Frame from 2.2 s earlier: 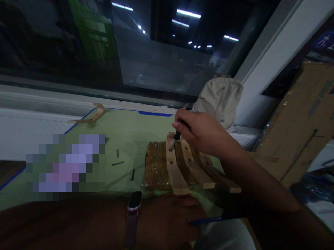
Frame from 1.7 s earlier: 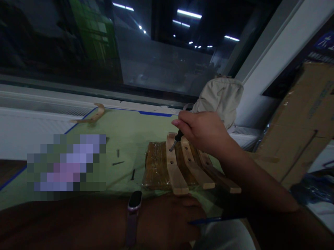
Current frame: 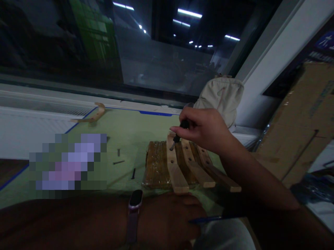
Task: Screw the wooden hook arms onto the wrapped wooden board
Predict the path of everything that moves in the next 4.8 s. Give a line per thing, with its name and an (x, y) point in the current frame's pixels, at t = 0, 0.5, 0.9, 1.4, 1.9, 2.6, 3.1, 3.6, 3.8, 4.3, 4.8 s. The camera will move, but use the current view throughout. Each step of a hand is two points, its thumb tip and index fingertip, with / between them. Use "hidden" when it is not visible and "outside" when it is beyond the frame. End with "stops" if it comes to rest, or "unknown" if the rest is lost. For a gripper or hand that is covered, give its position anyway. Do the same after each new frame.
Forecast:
right hand: (171, 127)/(179, 126) (175, 134)/(169, 129) (176, 132)/(163, 125) (174, 126)/(168, 127) (168, 133)/(172, 125) (168, 127)/(179, 132) (170, 128)/(174, 122) (180, 136)/(173, 129) (177, 136)/(171, 124) (178, 136)/(170, 132) (179, 130)/(165, 123)

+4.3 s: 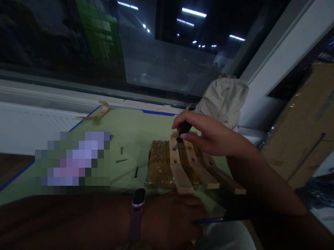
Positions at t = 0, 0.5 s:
right hand: (182, 136)/(175, 132) (184, 130)/(170, 123)

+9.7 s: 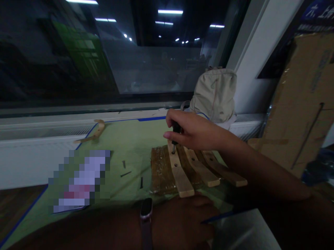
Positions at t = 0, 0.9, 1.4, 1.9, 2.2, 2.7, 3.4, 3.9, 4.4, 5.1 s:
right hand: (166, 134)/(171, 131) (165, 140)/(173, 134) (169, 135)/(166, 132) (170, 135)/(167, 133) (172, 139)/(170, 136) (174, 143)/(173, 137) (171, 137)/(171, 133) (169, 128)/(174, 129) (170, 133)/(181, 131) (172, 133)/(180, 130)

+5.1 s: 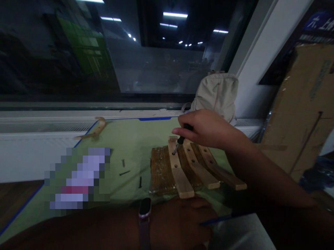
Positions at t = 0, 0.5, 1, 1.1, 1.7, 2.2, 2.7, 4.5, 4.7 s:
small black-handled screwdriver: (182, 138) (184, 136) (181, 136) (180, 135) (178, 137) (179, 135) (181, 136) (173, 140) (180, 136)
left hand: outside/(206, 239) (208, 246)/(208, 237) outside/(207, 237) outside/(206, 237) outside/(204, 238) outside/(205, 238) outside/(205, 238) outside/(206, 239) outside/(205, 237)
right hand: (173, 133)/(181, 131) (175, 137)/(186, 134) (173, 134)/(182, 133) (176, 137)/(177, 133) (177, 137)/(170, 134) (179, 137)/(172, 134) (174, 136)/(179, 133) (177, 141)/(168, 141) (172, 136)/(182, 133)

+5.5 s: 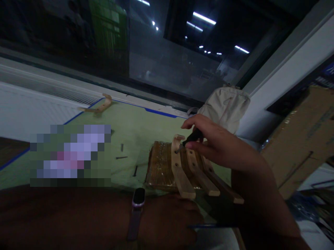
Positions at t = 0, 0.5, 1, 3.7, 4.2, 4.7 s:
right hand: (187, 141)/(184, 133) (187, 141)/(189, 139) (187, 134)/(187, 136) (185, 134)/(186, 128) (191, 146)/(187, 146) (188, 142)/(179, 132)

